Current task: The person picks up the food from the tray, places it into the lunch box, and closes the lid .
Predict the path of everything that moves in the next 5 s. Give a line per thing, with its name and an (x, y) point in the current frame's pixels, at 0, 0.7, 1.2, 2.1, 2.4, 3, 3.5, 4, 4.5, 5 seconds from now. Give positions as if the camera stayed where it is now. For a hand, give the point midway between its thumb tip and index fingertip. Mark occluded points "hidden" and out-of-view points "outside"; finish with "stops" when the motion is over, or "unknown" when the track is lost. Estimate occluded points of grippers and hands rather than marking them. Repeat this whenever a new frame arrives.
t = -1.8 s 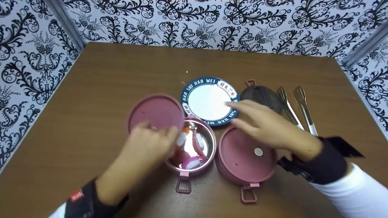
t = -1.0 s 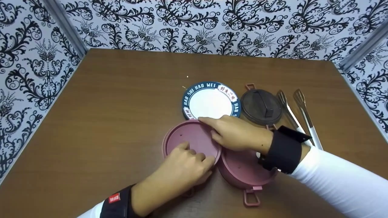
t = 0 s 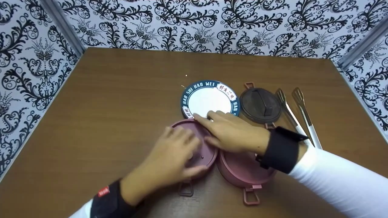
round pink inner lid: (190, 145) (190, 144) (189, 145) (189, 147) (189, 147) (191, 148) (191, 148) (196, 152) (203, 157) (208, 151)
pink steel-lined lunch box base: (190, 150) (190, 150) (190, 150) (190, 150) (190, 150) (192, 152) (191, 152) (196, 155) (203, 158) (208, 154)
pink lidded lunch box tier: (246, 160) (246, 160) (246, 160) (246, 160) (246, 160) (246, 160) (246, 160) (254, 155) (267, 154) (277, 154)
left hand: (204, 159) (197, 147) unknown
right hand: (199, 130) (199, 145) (199, 145) (198, 145) (201, 159) (216, 167) (219, 156) (222, 158) (247, 164) (267, 171)

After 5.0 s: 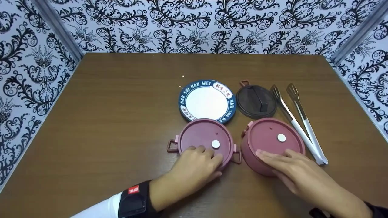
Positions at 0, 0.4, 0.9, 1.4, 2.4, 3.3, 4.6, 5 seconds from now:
pink steel-lined lunch box base: (206, 148) (208, 152) (208, 152) (208, 152) (208, 152) (208, 152) (205, 165) (204, 166)
pink lidded lunch box tier: (273, 147) (274, 148) (274, 148) (275, 148) (237, 122) (208, 136) stops
left hand: (218, 169) (231, 159) (252, 133) (255, 135) (216, 103) (188, 119) (179, 142) (178, 145)
right hand: (264, 163) (277, 161) (301, 151) (302, 150) (264, 110) (232, 121) (237, 126) (236, 133)

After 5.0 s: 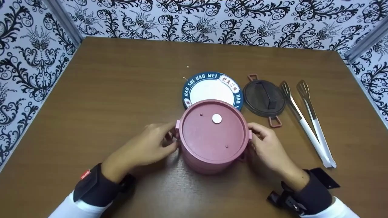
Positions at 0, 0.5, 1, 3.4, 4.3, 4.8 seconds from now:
pink steel-lined lunch box base: (209, 167) (211, 168) (219, 170) (225, 171) (224, 172) (222, 173)
pink lidded lunch box tier: (213, 134) (218, 134) (230, 136) stops
left hand: (180, 140) (186, 137) (194, 141) (211, 116) stops
right hand: (242, 131) (246, 134) (259, 121) unknown

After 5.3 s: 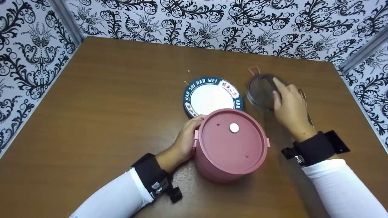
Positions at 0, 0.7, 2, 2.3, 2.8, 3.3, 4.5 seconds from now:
smoky transparent lid with handle: (267, 92) (245, 111) (234, 139) (234, 139) (236, 139) (236, 139) hidden
left hand: (211, 122) (211, 122) (212, 121) (211, 118) (214, 101) (222, 115) unknown
right hand: (275, 86) (259, 103) (243, 133) (244, 132) (264, 104) (253, 114) unknown

